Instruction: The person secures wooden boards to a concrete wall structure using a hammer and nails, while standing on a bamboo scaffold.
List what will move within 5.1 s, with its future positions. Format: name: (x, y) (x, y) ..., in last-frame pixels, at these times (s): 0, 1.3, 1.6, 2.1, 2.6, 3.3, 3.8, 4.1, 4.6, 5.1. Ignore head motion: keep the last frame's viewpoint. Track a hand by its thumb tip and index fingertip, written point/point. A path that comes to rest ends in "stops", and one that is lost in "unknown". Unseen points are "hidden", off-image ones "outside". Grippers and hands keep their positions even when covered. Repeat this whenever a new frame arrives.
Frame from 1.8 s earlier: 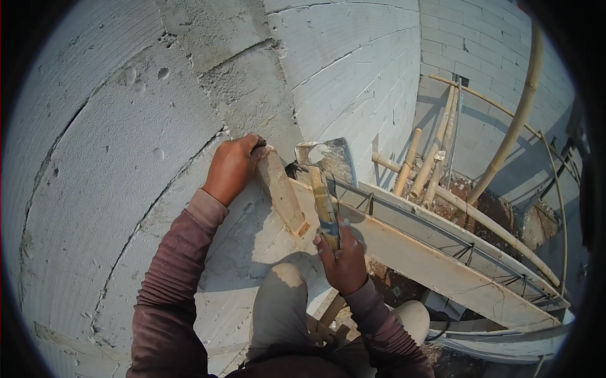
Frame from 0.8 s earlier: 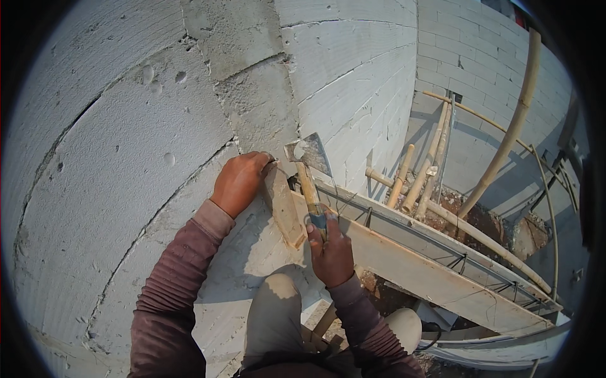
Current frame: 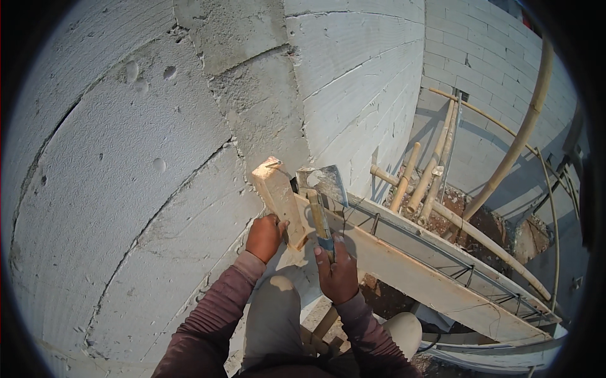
hatchet with wooden handle: (316, 201) (354, 160) (302, 181) (303, 179) (298, 183) (501, 186) (454, 173) (304, 173) (290, 162) (289, 173)
right hand: (318, 251)/(329, 232) (322, 228)/(335, 216) (315, 236)/(328, 223) (317, 235)/(331, 223) (309, 238)/(323, 222) (372, 231)/(379, 210) (350, 228)/(359, 205) (314, 226)/(328, 216) (303, 219)/(319, 209) (302, 219)/(316, 213)

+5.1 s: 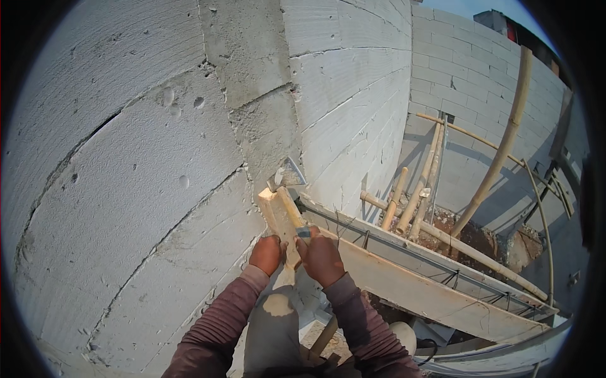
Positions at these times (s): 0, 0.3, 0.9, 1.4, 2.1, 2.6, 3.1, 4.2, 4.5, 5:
hatchet with wooden handle: (287, 197) (308, 245) (358, 293) (390, 297) (409, 370) outside outside outside outside outside
left hand: (285, 245)/(277, 248) (285, 252)/(276, 251) (273, 199)/(270, 190) (264, 205)/(265, 192) (253, 214)/(257, 208) (251, 215)/(255, 210) (255, 217)/(256, 212) outside (249, 300)/(251, 279) outside
right hand: (298, 237)/(311, 231) (309, 283)/(321, 272) (344, 317)/(350, 312) (371, 318)/(379, 315) outside outside outside outside outside outside

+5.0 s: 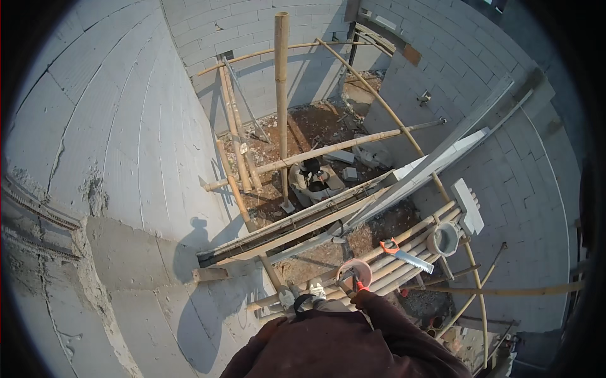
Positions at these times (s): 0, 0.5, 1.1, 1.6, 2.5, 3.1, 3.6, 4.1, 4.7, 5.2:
hatchet with wooden handle: (346, 288) (351, 301) (349, 310) (345, 294) (339, 302) (342, 313) (340, 300) (338, 315) (338, 310) (337, 310)
left hand: (288, 323)/(285, 319) (285, 306)/(279, 306) (277, 301)/(268, 303) (253, 315)/(247, 320) (258, 294)/(256, 299) (245, 310)/(241, 313) (254, 305)/(250, 305) (247, 307)/(243, 310) (252, 310)/(248, 314) (253, 312)/(249, 315)
right hand: (348, 300)/(352, 289) (345, 314)/(349, 314) (344, 325)/(347, 320) (342, 312)/(346, 310) (341, 325)/(347, 324) (337, 327)/(342, 330) (334, 312)/(340, 317) (333, 329)/(339, 332) (336, 326)/(340, 325) (336, 327)/(340, 325)

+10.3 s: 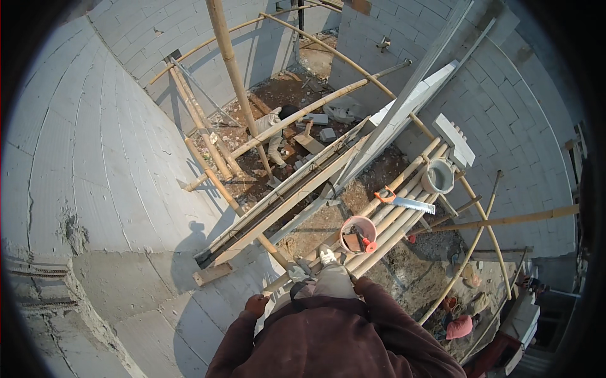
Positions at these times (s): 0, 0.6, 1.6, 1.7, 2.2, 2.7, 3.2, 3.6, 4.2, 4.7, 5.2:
hatchet with wooden handle: (348, 274) (349, 273) (352, 273) (352, 272) (348, 267) (346, 267) (356, 270) (370, 268) (353, 252) (359, 267) (347, 286)
left hand: (268, 297)/(264, 297) (269, 296)/(264, 295) (276, 294)/(272, 294) (276, 294)/(272, 294) (277, 300)/(272, 301) (273, 296)/(269, 296) (283, 289)/(278, 290) (259, 289)/(252, 286) (304, 283)/(295, 279) (297, 270)/(289, 266) (312, 242)/(307, 245)
right hand: (352, 288)/(356, 287) (353, 288)/(356, 286) (363, 291)/(361, 288) (362, 291)/(362, 288) (358, 285)/(364, 284) (353, 282)/(361, 281) (361, 286)/(370, 287) (371, 284)/(379, 286) (359, 271)/(369, 270) (362, 285)/(371, 286) (346, 306)/(355, 307)

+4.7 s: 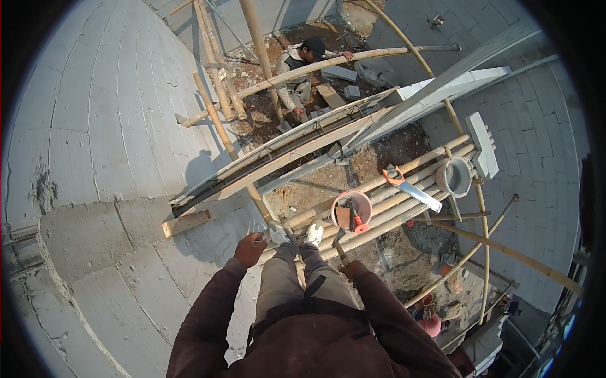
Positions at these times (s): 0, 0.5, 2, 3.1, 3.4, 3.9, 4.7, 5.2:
hatchet with wooden handle: (340, 249) (321, 266) (321, 265) (327, 255) (325, 251) (320, 251) (315, 255) (316, 256)
short wooden board: hidden hidden (295, 192) (162, 184) (167, 190) (168, 193) (171, 194) (173, 186)
left hand: (267, 242)/(261, 234) (297, 208)/(292, 210) (284, 208)/(280, 203) (153, 191)/(150, 180) (161, 194)/(157, 185) (163, 196)/(158, 192) (165, 199)/(162, 194) (165, 189)/(159, 188)
right hand: (337, 269)/(347, 272) (313, 287)/(324, 290) (314, 288)/(328, 289) (328, 279)/(337, 276) (327, 275)/(337, 272) (320, 274)/(332, 272) (313, 278)/(328, 272) (314, 278)/(328, 269)

